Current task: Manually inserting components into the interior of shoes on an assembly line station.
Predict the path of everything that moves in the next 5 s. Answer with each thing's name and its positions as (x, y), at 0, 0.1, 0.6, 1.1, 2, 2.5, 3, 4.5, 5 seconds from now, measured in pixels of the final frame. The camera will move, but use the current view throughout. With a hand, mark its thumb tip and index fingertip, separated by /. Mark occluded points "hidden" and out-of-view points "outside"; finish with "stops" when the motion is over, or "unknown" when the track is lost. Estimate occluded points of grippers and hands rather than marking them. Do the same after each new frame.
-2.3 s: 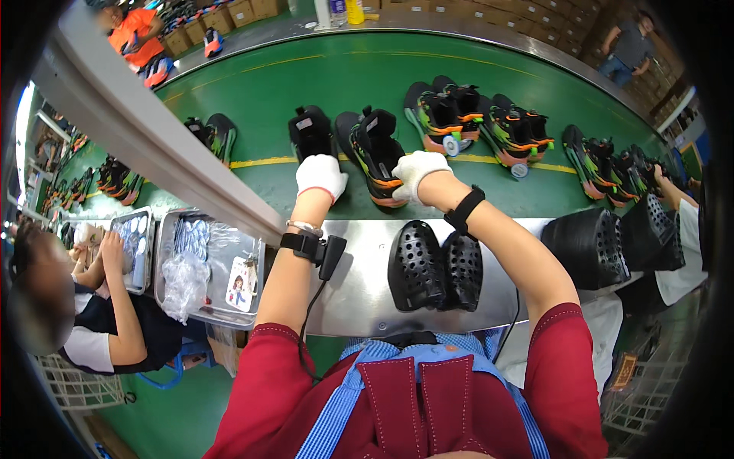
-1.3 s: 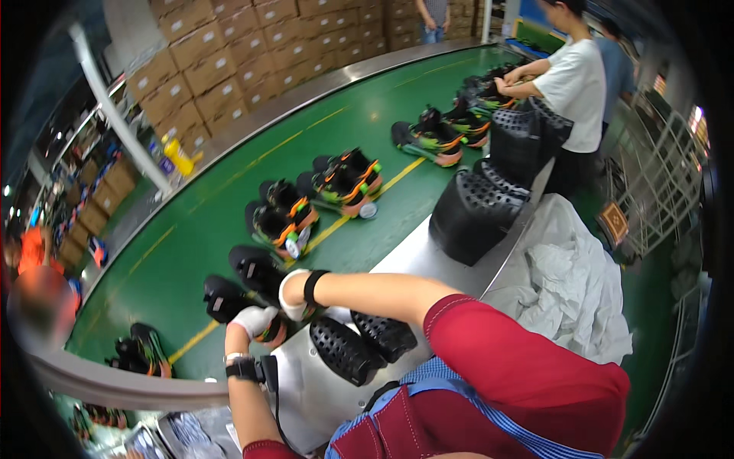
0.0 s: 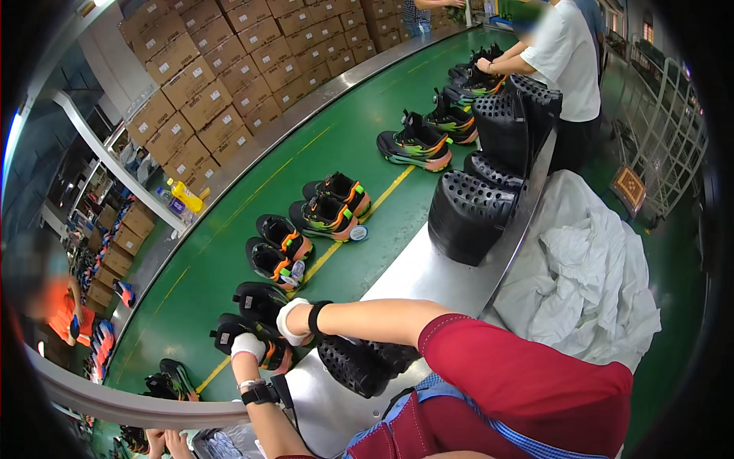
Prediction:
black sneaker with orange and green trim: (248, 340) (246, 339) (246, 339) (246, 339) (237, 350) (227, 335) (214, 332) (216, 338) (216, 338)
black sneaker with orange and green trim: (267, 308) (270, 301) (273, 311) (279, 314) (269, 325) (236, 297) (236, 301) (229, 309) (229, 309)
left hand: (259, 340)/(255, 341) (264, 321)/(259, 321) (291, 319)/(290, 319) (297, 329)/(296, 327) (300, 347)/(273, 343) (251, 299)/(241, 309) (257, 313)/(234, 308) unknown
right hand: (301, 341)/(296, 337) (302, 338)/(298, 329) (377, 300)/(373, 288) (435, 284)/(430, 283) (436, 282)/(432, 281) (440, 278)/(436, 277) (437, 277)/(433, 276) (454, 259)/(450, 259) (457, 257)/(452, 257)

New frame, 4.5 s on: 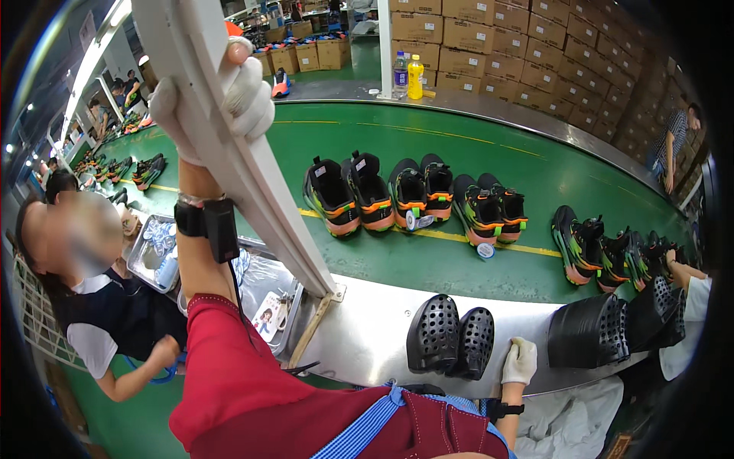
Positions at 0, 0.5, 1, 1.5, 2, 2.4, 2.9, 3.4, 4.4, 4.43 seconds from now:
left hand: (160, 87)/(246, 48) (161, 91)/(265, 46) (172, 88)/(266, 40) (196, 58)/(266, 31) (175, 58)/(271, 21) (169, 77)/(291, 24) (201, 77)/(300, 26) (198, 44)/(322, 3) (236, 23)/(369, 1) (243, 13)/(366, 1)
right hand: (517, 346)/(515, 343) (520, 347)/(518, 344) (523, 349)/(521, 345) (529, 346)/(528, 342) (530, 348)/(528, 344) (532, 348)/(530, 344) (534, 349)/(532, 345) (537, 343)/(535, 340) (547, 348)/(545, 343) (547, 347)/(545, 343)

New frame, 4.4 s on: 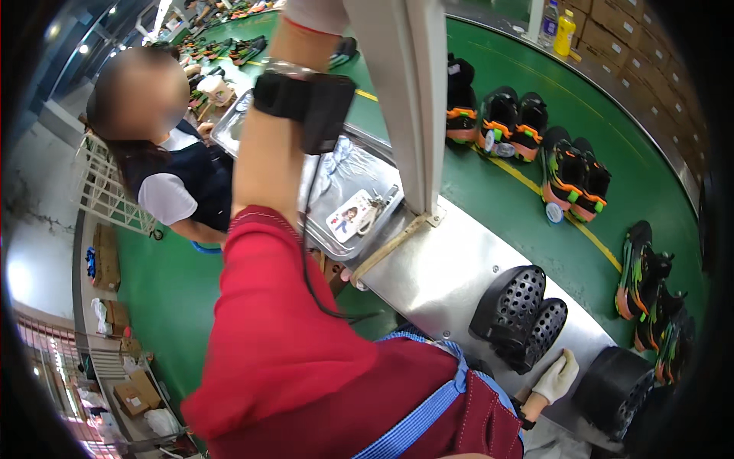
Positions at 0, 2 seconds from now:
left hand: outside (525, 232)/(527, 197)

